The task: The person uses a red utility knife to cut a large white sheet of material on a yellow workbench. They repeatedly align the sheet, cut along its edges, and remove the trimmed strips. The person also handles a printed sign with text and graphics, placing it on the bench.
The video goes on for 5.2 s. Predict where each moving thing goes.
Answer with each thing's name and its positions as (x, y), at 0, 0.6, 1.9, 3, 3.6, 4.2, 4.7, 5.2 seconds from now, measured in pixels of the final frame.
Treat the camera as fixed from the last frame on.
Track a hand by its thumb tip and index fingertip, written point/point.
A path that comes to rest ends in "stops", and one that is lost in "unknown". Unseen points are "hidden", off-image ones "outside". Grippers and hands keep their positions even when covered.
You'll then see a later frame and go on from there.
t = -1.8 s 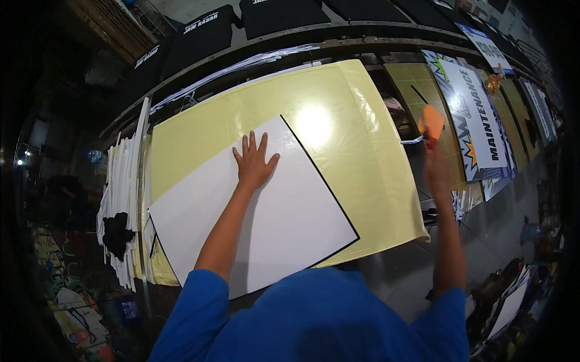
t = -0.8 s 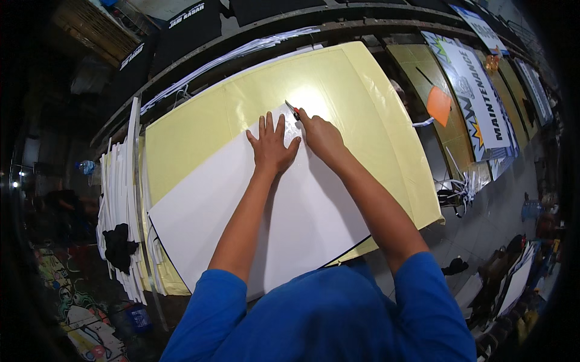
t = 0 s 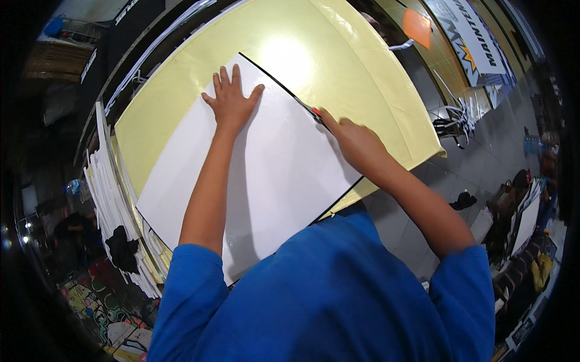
red utility knife: (316, 114) (405, 184) (292, 92) (458, 79) stops
thin black edge strip: (300, 101) (300, 101) (300, 101) (300, 101) (300, 101) (313, 5) (444, 182) (450, 130)
long thin black edge strip: (328, 209) (328, 209) (328, 209) (328, 209) (328, 209) (328, 209) (328, 209) (302, 239)
right hand: (340, 136)/(326, 112) (413, 214)/(408, 184) (312, 112)/(300, 91) (457, 98)/(461, 79) (374, 69)/(374, 55) outside (447, 197)/(446, 193) (451, 143)/(449, 145)

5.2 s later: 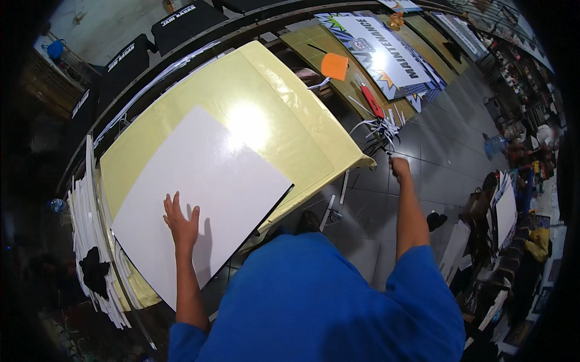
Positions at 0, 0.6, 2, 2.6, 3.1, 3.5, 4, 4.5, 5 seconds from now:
large white sheet: (198, 199) (196, 205) (197, 211) stops
red utility knife: (371, 99) (371, 99) (352, 96) (297, 184) (293, 184) (307, 167) (298, 181) (291, 188) (308, 168)
left hand: (197, 210)/(177, 194) (197, 247)/(176, 238) (244, 208)/(226, 190) stops
right hand: (391, 160)/(389, 162) (403, 160)/(403, 157) (353, 98)/(351, 96) (301, 182)/(308, 173) (298, 184)/(305, 174) (311, 168)/(317, 157) (304, 181)/(310, 170) (296, 187)/(303, 176) (312, 168)/(318, 159)

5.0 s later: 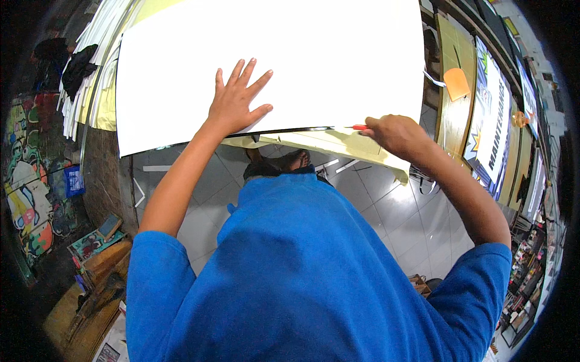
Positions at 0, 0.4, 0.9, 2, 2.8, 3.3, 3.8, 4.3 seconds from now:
large white sheet: (225, 71) (225, 71) (237, 42) (193, 63) (224, 56) (205, 76) (211, 77) (211, 77)
red utility knife: (361, 128) (397, 128) (392, 196) (352, 76) (385, 109) (328, 56) outside outside
long thin black edge strip: (234, 135) (234, 135) (255, 104) (239, 77) (303, 43) (258, 34) (257, 15) (257, 15)
left hand: (271, 106)/(270, 73) (279, 95)/(276, 62) (171, 68)/(159, 51) (172, 169)/(179, 164) (264, 43)/(255, 12) (232, 61)/(217, 34) unknown
right hand: (365, 132)/(375, 131) (404, 136)/(398, 140) (400, 187)/(387, 180) (367, 58)/(355, 58) (377, 117)/(380, 107) (323, 67)/(330, 49) outside outside

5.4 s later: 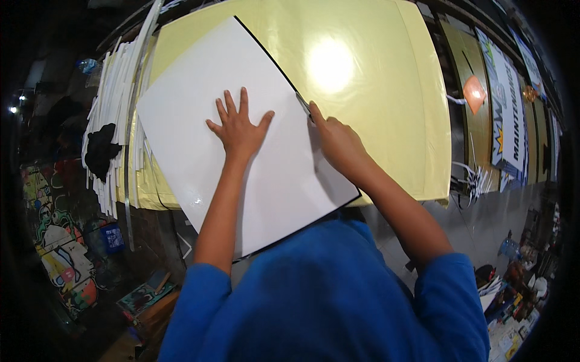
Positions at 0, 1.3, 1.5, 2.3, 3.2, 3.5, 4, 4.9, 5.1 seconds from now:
red utility knife: (310, 112) (277, 55) (265, 48) (297, 95) (368, 212) (368, 212) (370, 214) (375, 206) (375, 202)
right hand: (326, 133)/(318, 108) (290, 74)/(284, 51) (271, 61)/(274, 50) (316, 115)/(303, 88) (377, 237)/(372, 209) (376, 237)/(372, 210) (376, 240)/(373, 211) (379, 227)/(380, 199) (379, 224)/(380, 195)

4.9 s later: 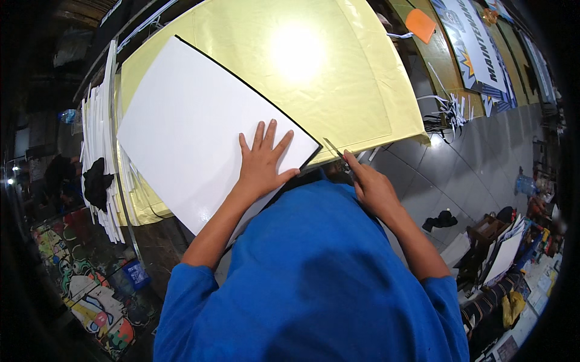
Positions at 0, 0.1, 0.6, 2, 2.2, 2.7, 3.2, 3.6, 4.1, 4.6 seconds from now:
red utility knife: (345, 161) (344, 156) (342, 151) (348, 157) (345, 156) (343, 154) (380, 126) (449, 84) (456, 93) (456, 93)
long thin black edge strip: (253, 88) (253, 88) (253, 88) (253, 88) (253, 88) (253, 88) (253, 88) (253, 88) (253, 88) (244, 76)
right hand: (357, 182)/(347, 152) (356, 178)/(345, 148) (359, 172)/(344, 142) (367, 177)/(350, 149) (364, 178)/(347, 148) (361, 174)/(344, 143) (389, 147)/(386, 117) (452, 100)/(453, 81) (344, 114)/(347, 103) (318, 42)/(320, 45)

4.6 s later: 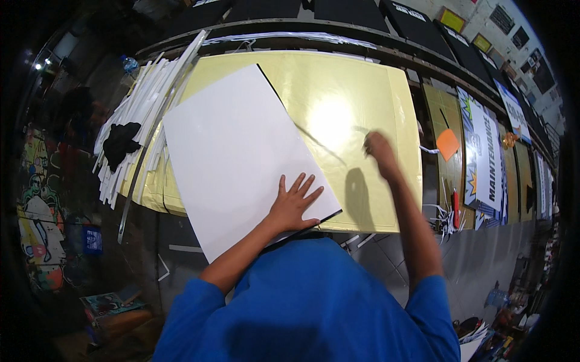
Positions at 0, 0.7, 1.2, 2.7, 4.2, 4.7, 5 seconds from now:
large white sheet: (246, 163) (244, 164) (239, 170) (239, 170) (227, 173) (236, 168) (228, 175)
long thin black edge strip: (313, 138) (304, 63) (338, 118) (334, 126) (441, 228) (433, 243) (433, 243)
left hand: (318, 221)/(323, 187) (313, 231)/(318, 198) (286, 128)/(272, 106) (288, 131)/(274, 110) (190, 255)/(181, 257) (204, 252)/(201, 256) (212, 253)/(208, 250)
right hand: (371, 136)/(371, 139) (363, 25)/(356, 30) (385, 141)/(379, 145) (303, 118)/(300, 117) (442, 228)/(441, 228) (448, 232)/(448, 231) (409, 243)/(413, 237)

